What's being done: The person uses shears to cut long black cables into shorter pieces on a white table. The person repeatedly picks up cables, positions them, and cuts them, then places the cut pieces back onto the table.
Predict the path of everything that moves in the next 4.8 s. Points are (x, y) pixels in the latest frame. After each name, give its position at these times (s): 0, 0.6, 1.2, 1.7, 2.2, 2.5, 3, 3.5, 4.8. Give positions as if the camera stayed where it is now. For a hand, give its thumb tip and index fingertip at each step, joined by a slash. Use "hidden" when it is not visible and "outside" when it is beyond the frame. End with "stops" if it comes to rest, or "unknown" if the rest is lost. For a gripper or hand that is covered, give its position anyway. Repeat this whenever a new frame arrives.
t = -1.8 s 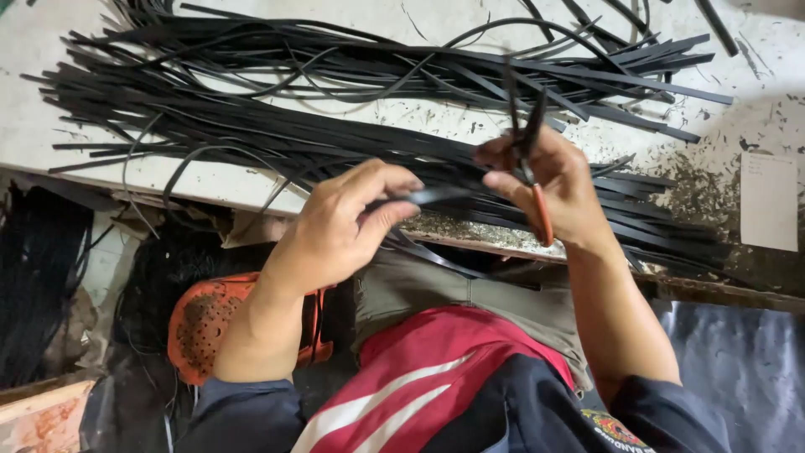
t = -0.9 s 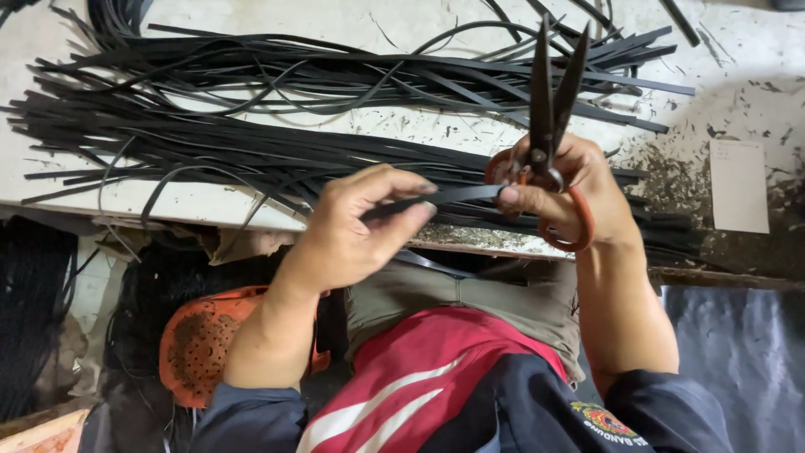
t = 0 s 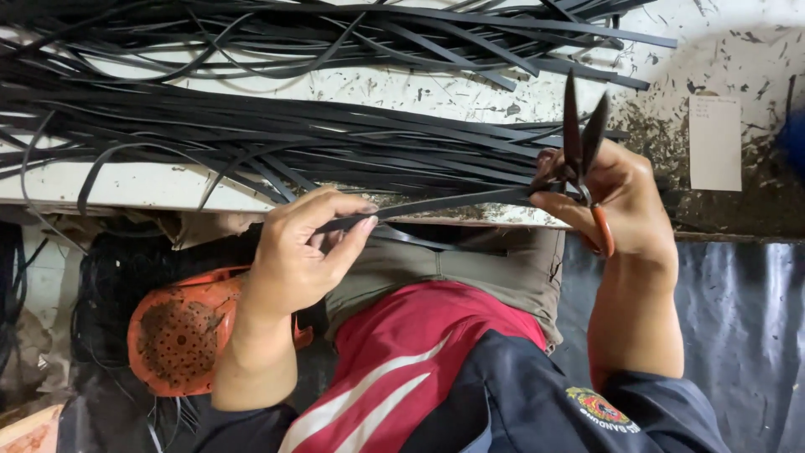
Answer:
orange-handled metal shears: (577, 179) (545, 192) (540, 204) (548, 225) (544, 227) (544, 226) (556, 212) (513, 209) (566, 206)
long flat black strip: (447, 201) (470, 216) (476, 215) (451, 223) (451, 225) (450, 226) (474, 229) (463, 215) (472, 213)
left hand: (370, 223)/(376, 212) (434, 227)/(447, 219) (456, 225)/(459, 218) (452, 231)/(443, 229) (452, 235)/(442, 226) (452, 233)/(443, 229) (460, 234)/(448, 227) (452, 223)/(457, 215) (432, 230)/(428, 219)
right hand: (526, 204)/(546, 177) (496, 223)/(509, 195) (491, 227)/(506, 197) (538, 258)/(541, 211) (534, 254)/(539, 212) (531, 253)/(538, 210) (540, 247)/(538, 199) (493, 223)/(488, 196) (531, 217)/(544, 214)

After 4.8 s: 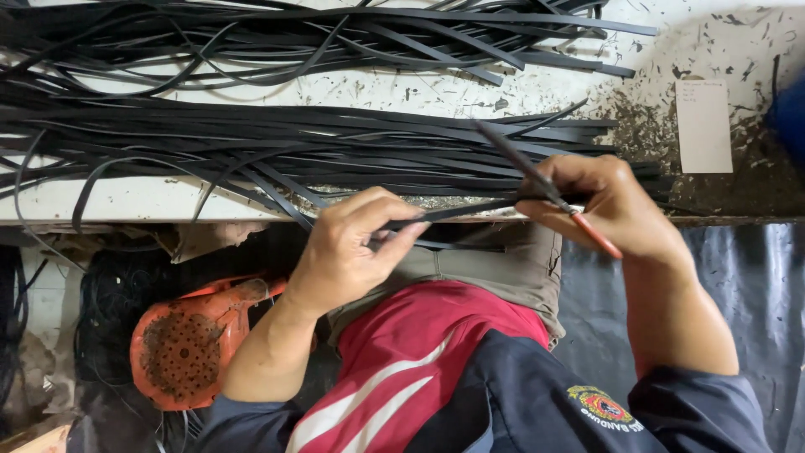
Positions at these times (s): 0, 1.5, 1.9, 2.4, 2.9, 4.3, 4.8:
orange-handled metal shears: (556, 198) (505, 215) (534, 210) (526, 228) (533, 228) (522, 221) (489, 230)
long flat black strip: (463, 210) (449, 236) (452, 228) (462, 238) (447, 237) (462, 236) (446, 232)
left hand: (423, 229)/(418, 218) (446, 243)/(448, 227) (417, 237)/(408, 217) (457, 245)/(447, 233) (450, 247)/(444, 243) (450, 247)/(449, 245) (441, 237)/(448, 232)
right hand: (522, 211)/(535, 207) (475, 243)/(482, 230) (505, 234)/(510, 220) (495, 253)/(498, 218) (521, 259)/(527, 216) (504, 254)/(502, 213) (465, 250)/(461, 235)

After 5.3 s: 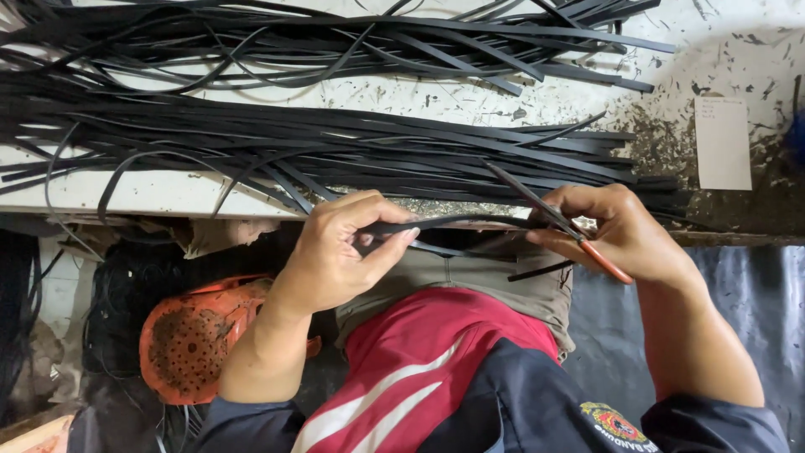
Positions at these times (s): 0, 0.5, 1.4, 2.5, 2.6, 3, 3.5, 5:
orange-handled metal shears: (565, 225) (536, 225) (524, 235) (533, 233) (533, 233) (523, 237) (532, 232) (538, 221)
long flat black strip: (463, 218) (465, 232) (448, 241) (457, 240) (448, 238) (442, 240) (447, 239) (469, 227)
left hand: (414, 232)/(412, 230) (430, 240)/(429, 234) (438, 249)/(437, 237) (439, 247)/(435, 235) (439, 248)/(435, 236) (441, 251)/(435, 240) (438, 248)/(435, 235) (441, 236)/(446, 230)
right hand: (533, 239)/(537, 233) (506, 243)/(507, 233) (511, 259)/(519, 221) (515, 260)/(532, 221) (516, 259)/(529, 221) (506, 261)/(524, 223) (516, 259)/(529, 219) (506, 231)/(506, 224)

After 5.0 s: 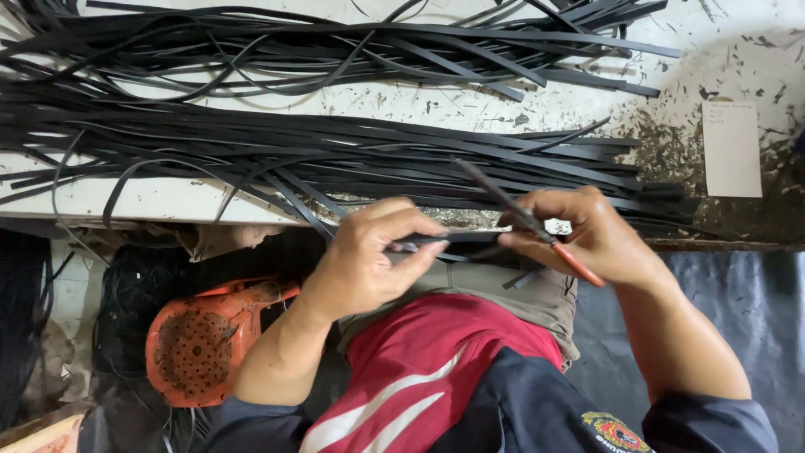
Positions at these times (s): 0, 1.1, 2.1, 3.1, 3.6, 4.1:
orange-handled metal shears: (538, 230) (555, 233) (533, 245) (564, 219) (578, 102) outside
long flat black strip: (468, 237) (468, 236) (458, 256) (406, 213) (331, 68) outside
left hand: (439, 246)/(444, 240) (431, 243)/(430, 233) (428, 259)/(428, 251) (308, 203)/(298, 192) (156, 51)/(150, 42) (90, 7)/(89, 2)
right hand: (506, 241)/(506, 233) (524, 247)/(521, 236) (506, 261)/(505, 248) (532, 231)/(538, 237) (540, 116)/(599, 127) outside

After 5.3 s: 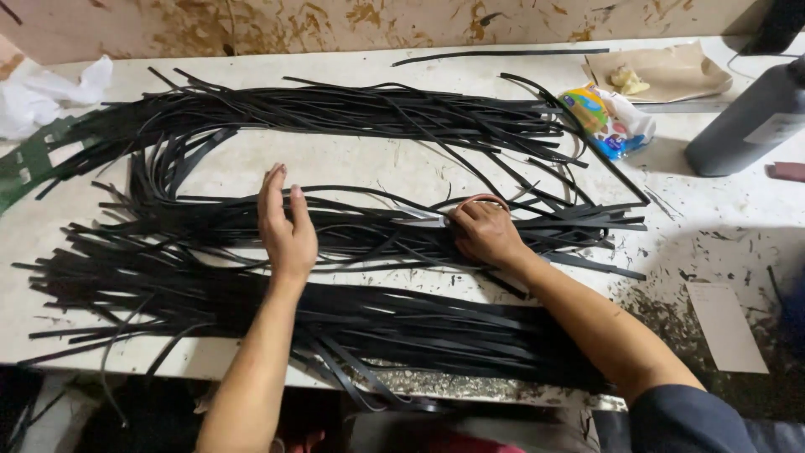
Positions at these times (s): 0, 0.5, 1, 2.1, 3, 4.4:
orange-handled metal shears: (450, 221) (453, 244) (489, 295) (469, 373) (463, 374) (483, 341)
long flat black strip: hidden hidden hidden (397, 392) (418, 355) (450, 348)
right hand: (459, 236)/(453, 216) (452, 250)/(458, 236) (480, 310)/(486, 296) (458, 392)/(459, 369) (461, 400)/(460, 367) (463, 366)/(475, 330)

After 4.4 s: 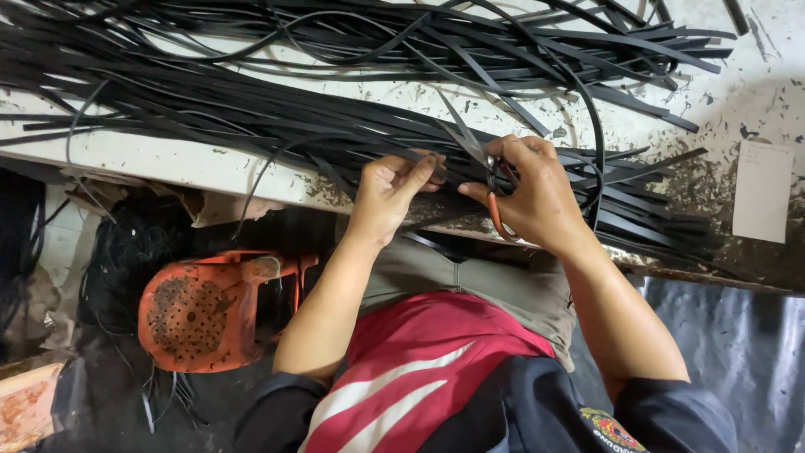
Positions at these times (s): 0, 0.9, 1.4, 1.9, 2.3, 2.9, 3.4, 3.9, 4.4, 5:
orange-handled metal shears: (489, 169) (563, 166) (599, 168) (577, 178) (599, 182) (568, 201) (543, 210) (549, 209) (561, 208) (559, 212)
long flat black strip: (450, 174) (470, 174) (471, 169) (485, 176) (493, 177) (481, 185) (478, 186) (470, 178) (485, 192) (496, 199)
left hand: (435, 160)/(439, 163) (407, 161)/(408, 147) (390, 155)/(392, 144) (455, 175)/(448, 155) (445, 163)/(446, 150) (461, 174)/(458, 166) (465, 191)/(464, 163) (420, 155)/(418, 137) (457, 180)/(456, 158) (493, 201)/(495, 185)
right hand: (461, 193)/(483, 155) (518, 195)/(535, 163) (545, 197)/(574, 168) (526, 199)/(552, 171) (550, 201)/(578, 177) (542, 220)/(557, 192) (519, 230)/(532, 203) (520, 229)/(534, 206) stops

